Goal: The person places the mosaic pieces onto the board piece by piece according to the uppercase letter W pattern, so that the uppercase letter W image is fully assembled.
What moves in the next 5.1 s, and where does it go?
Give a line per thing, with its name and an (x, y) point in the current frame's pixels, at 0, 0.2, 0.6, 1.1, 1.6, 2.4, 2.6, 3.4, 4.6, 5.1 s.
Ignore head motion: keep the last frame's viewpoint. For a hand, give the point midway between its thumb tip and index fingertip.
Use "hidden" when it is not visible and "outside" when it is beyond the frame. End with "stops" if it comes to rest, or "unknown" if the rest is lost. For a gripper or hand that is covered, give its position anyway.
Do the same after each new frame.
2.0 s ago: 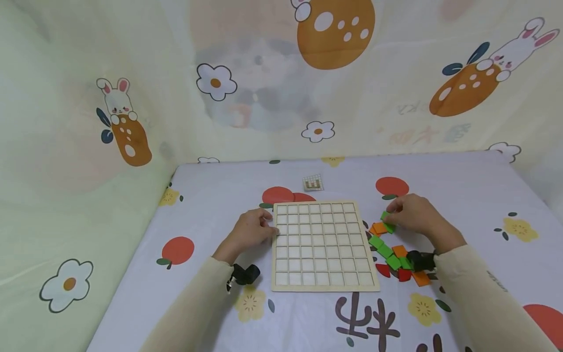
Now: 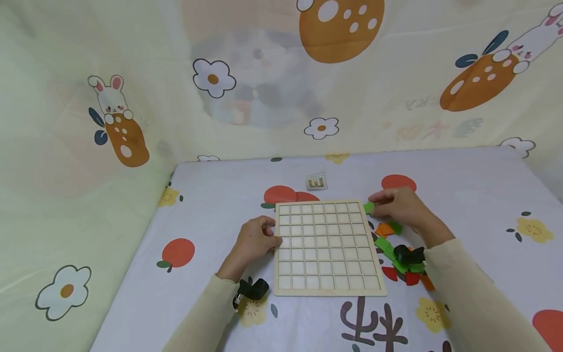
green square tile: (369, 208) (370, 209) (371, 209) (372, 209) (354, 220) (346, 226) stops
right hand: (374, 205) (375, 208) (378, 212) (377, 212) (361, 222) (354, 227) (353, 228) (353, 228) (361, 218) (384, 217)

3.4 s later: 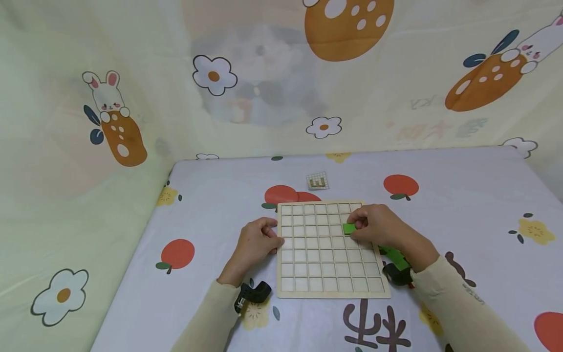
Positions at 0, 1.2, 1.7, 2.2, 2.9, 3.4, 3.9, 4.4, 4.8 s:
orange square tile: (388, 231) (388, 231) (388, 231) (388, 231) (389, 229) (383, 228) (370, 234) (361, 238) (355, 240)
right hand: (356, 229) (364, 219) (387, 218) (394, 229) (394, 231) (388, 230) (376, 234) (367, 238) (362, 240)

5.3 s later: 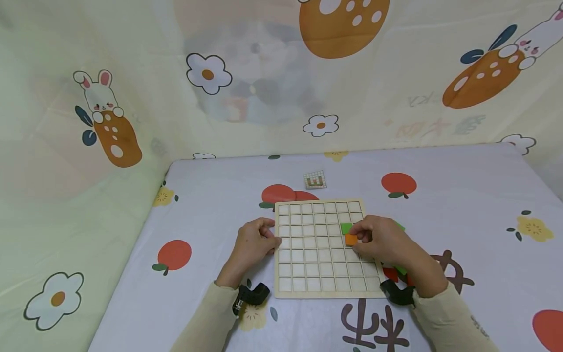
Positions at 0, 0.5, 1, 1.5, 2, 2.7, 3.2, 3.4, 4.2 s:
right hand: (358, 240) (358, 240) (358, 241) (357, 241) (361, 237) (401, 227) (403, 231) (403, 232) (395, 223)

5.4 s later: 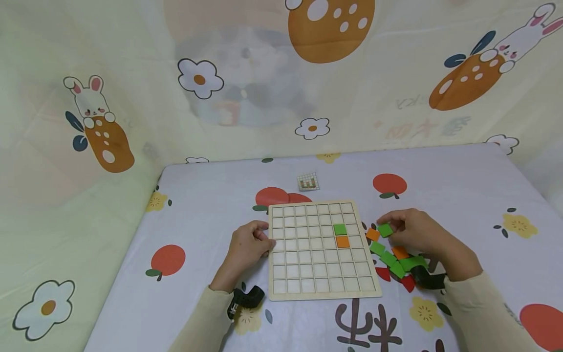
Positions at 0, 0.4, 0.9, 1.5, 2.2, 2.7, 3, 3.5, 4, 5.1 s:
green square tile: (385, 230) (388, 232) (389, 234) (368, 239) (348, 253) stops
right hand: (388, 231) (392, 233) (392, 236) (373, 241) (355, 253) (354, 254) (354, 255) (353, 255) (354, 255) (382, 261)

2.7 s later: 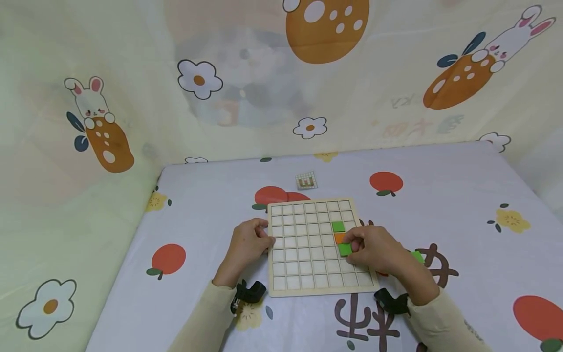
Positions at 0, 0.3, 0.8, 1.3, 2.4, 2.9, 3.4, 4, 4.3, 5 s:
red quarter-circle tile: (381, 270) (381, 270) (381, 270) (381, 270) (381, 270) (381, 270) (381, 271) (378, 270) (376, 267) (366, 266)
right hand: (352, 251) (352, 251) (351, 251) (351, 251) (379, 257) (387, 268) (388, 270) (384, 269) (381, 265) (371, 261)

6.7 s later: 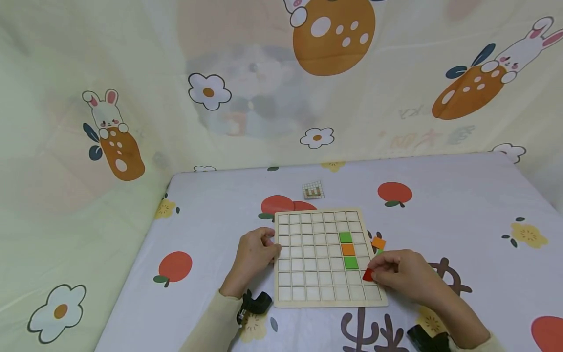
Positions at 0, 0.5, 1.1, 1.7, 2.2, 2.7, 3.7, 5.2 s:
red quarter-circle tile: (368, 275) (368, 274) (359, 274) (354, 276) stops
right hand: (376, 271) (376, 271) (368, 267) (363, 269) (361, 268) (361, 268) (387, 256) (391, 256)

